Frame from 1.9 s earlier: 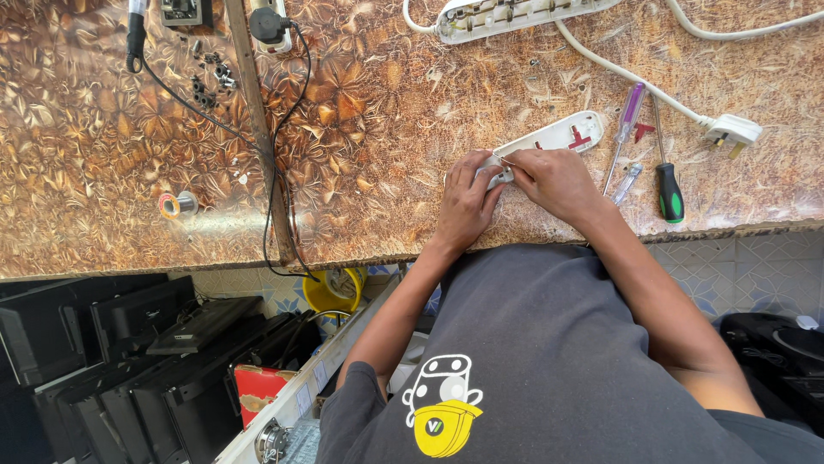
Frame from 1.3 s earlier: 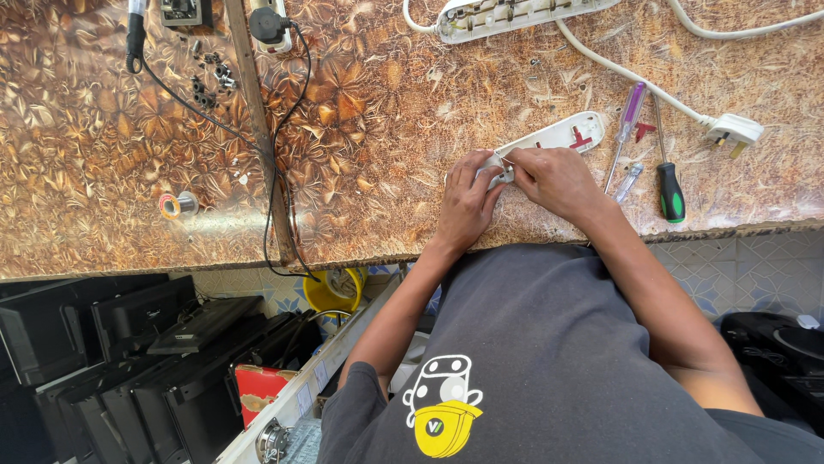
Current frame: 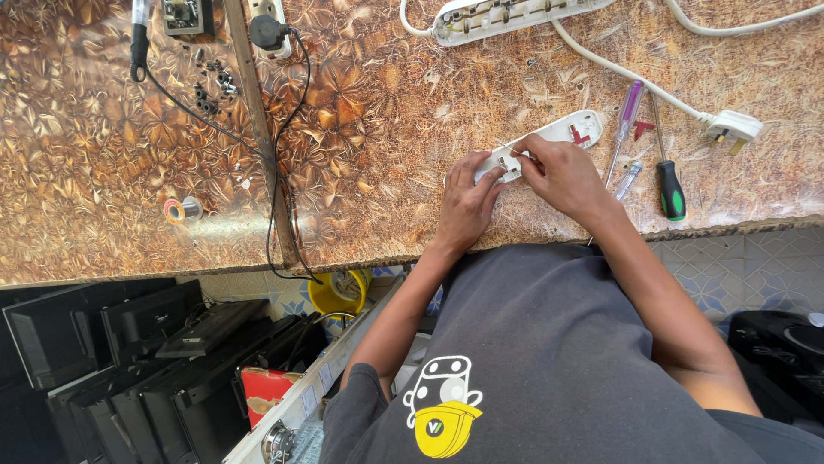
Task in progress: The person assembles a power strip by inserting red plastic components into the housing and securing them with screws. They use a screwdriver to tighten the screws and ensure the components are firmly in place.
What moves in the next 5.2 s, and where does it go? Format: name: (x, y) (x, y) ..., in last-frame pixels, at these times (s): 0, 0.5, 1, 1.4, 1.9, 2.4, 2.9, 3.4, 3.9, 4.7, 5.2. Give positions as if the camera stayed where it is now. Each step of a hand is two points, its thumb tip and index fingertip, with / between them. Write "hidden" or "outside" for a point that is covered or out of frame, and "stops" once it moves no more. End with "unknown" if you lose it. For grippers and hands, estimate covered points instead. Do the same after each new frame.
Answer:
thin metal contact strip: (529, 156) (525, 126) (524, 137) (518, 135) (513, 135) (508, 137) (526, 139) (534, 146) (536, 158) (528, 149) (531, 147)
right hand: (522, 158)/(517, 153) (525, 139)/(509, 152) (514, 147)/(511, 166) (508, 146)/(511, 168) (505, 147)/(512, 171) (506, 143)/(512, 172) (508, 154)/(507, 156) (516, 158)/(510, 159) (518, 154)/(507, 152) (512, 159)/(501, 159) (514, 164)/(502, 163)

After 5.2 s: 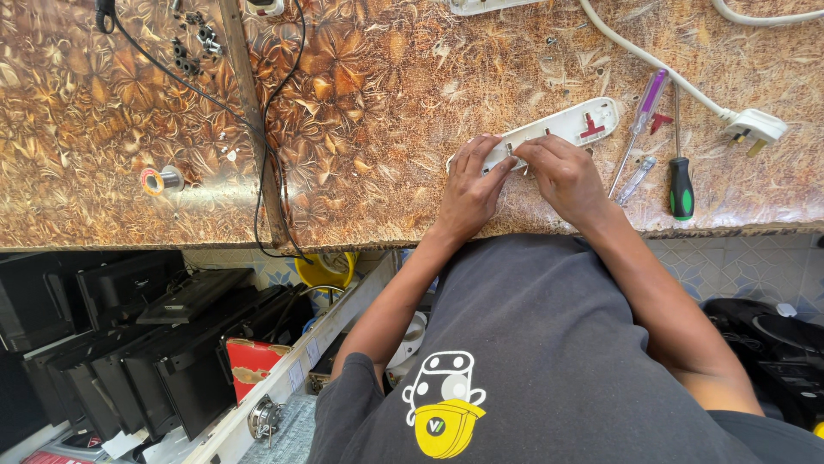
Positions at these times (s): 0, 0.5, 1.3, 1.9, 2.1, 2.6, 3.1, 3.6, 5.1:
red T-shaped plastic piece: (659, 121) (659, 121) (659, 121) (659, 121) (659, 121) (655, 127) (672, 125) (572, 144) (509, 158)
thin metal contact strip: (543, 134) (543, 139) (543, 146) (541, 89) (527, 100) stops
right hand: (525, 153)/(512, 151) (524, 149)/(512, 150) (529, 137)/(518, 134) (547, 98)/(550, 88) (576, 93)/(574, 85) (647, 139)/(668, 115) (671, 129)/(680, 125) (576, 144)/(573, 126) (516, 162)/(510, 163)

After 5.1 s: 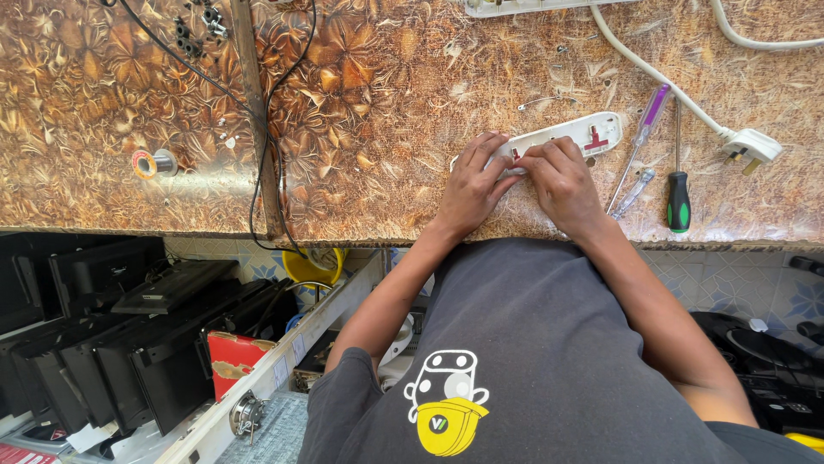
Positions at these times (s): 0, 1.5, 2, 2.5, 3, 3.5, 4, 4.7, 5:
red T-shaped plastic piece: (516, 159) (518, 163) (522, 159) (529, 159) (541, 158) (612, 155) stops
left hand: (523, 178)/(510, 168) (520, 176)/(510, 169) (521, 177)/(510, 169) (524, 178)/(512, 164) (521, 177)/(517, 160) (524, 178)/(519, 157) (526, 178)/(519, 149) (419, 133)/(415, 117) (492, 184)/(475, 156)
right hand: (523, 163)/(516, 163) (520, 163)/(514, 158) (521, 165)/(515, 160) (531, 168)/(526, 169) (533, 169)/(523, 170) (571, 170)/(551, 171) (678, 160)/(666, 156) (758, 166)/(745, 159) (737, 162)/(725, 159)

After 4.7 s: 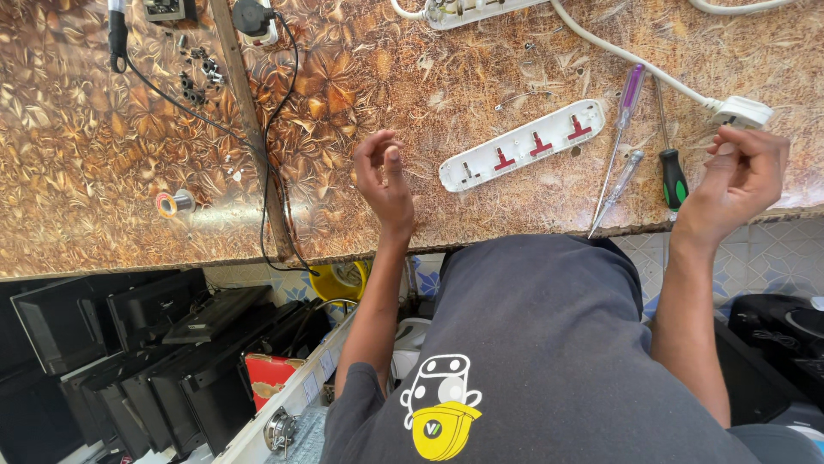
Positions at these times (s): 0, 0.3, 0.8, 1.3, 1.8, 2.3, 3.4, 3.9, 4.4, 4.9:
white power strip cover: (521, 146) (520, 145) (536, 127) (538, 125) (542, 122) (473, 99) (655, 152) (560, 147) stops
white power strip body with cord: (502, 4) (502, 4) (502, 4) (502, 4) (502, 4) (502, 4) (502, 4) outside outside outside
left hand: (390, 149)/(388, 134) (470, 188)/(454, 162) (484, 175)/(480, 158) (486, 173)/(479, 154) (489, 175)/(473, 125) (424, 148)/(399, 111) (570, 153)/(589, 112) (546, 1)/outside (521, 1)/outside outside
right hand: (734, 137)/(719, 132) (712, 136)/(698, 134) (692, 133)/(677, 132) (665, 141)/(648, 140) (720, 143)/(703, 139) (711, 150)/(697, 141) (797, 230)/(785, 221) (813, 178)/(800, 170) (783, 180)/(770, 173) (769, 172)/(756, 167)

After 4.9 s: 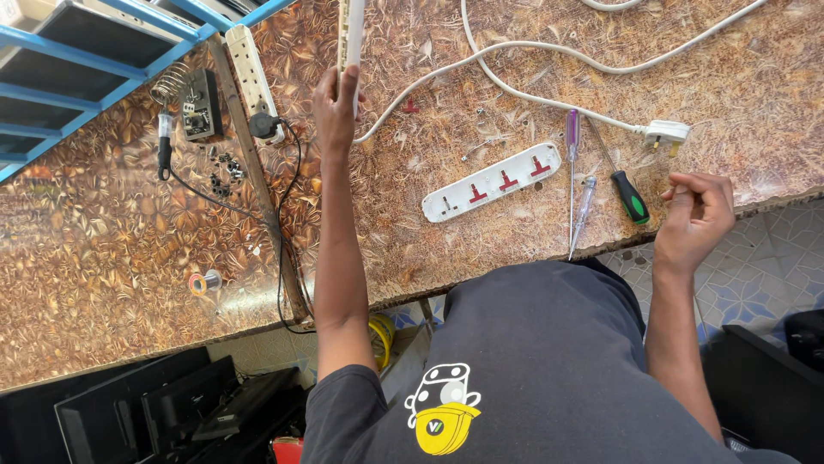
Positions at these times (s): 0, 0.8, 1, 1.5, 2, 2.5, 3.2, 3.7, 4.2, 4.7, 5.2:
white power strip body with cord: (350, 36) (334, 80) (320, 65) (313, 42) (342, 51) (340, 83) stops
left hand: (352, 71)/(357, 68) (320, 97)/(363, 92) (321, 74)/(346, 78) (355, 52)/(312, 57) (374, 67)/(340, 63) (384, 139)/(383, 135) (456, 218)/(443, 204) (456, 218)/(445, 207) (455, 218)/(445, 207) (452, 222)/(446, 210) (456, 225)/(434, 199)
right hand: (683, 178)/(670, 175) (643, 173)/(629, 173) (562, 178)/(548, 175) (429, 127)/(421, 116) (430, 145)/(428, 146) (424, 147)/(426, 146) (429, 140)/(428, 134) (429, 148)/(428, 140) stops

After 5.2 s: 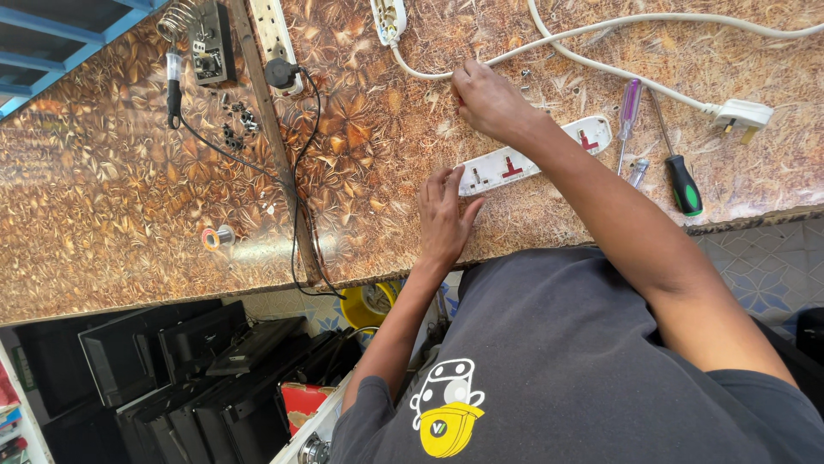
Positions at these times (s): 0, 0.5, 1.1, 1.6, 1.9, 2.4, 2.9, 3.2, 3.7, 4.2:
white power strip cover: (532, 157) (535, 154) (550, 147) (541, 146) stops
red T-shaped plastic piece: hidden hidden (555, 175) (524, 195) (506, 207) (506, 210) (498, 191) stops
left hand: (483, 198)/(462, 167) (493, 199)/(466, 171) (516, 204)/(484, 179) (518, 209)/(514, 210) (509, 208)/(506, 208) (500, 200)/(503, 196) (484, 197)/(485, 188) (491, 201)/(486, 189) stops
right hand: (460, 109)/(460, 101) (466, 111)/(462, 111) (562, 170)/(555, 159) (520, 207)/(507, 181) (514, 215)/(506, 195) (511, 212)/(505, 201) (506, 193)/(500, 188) stops

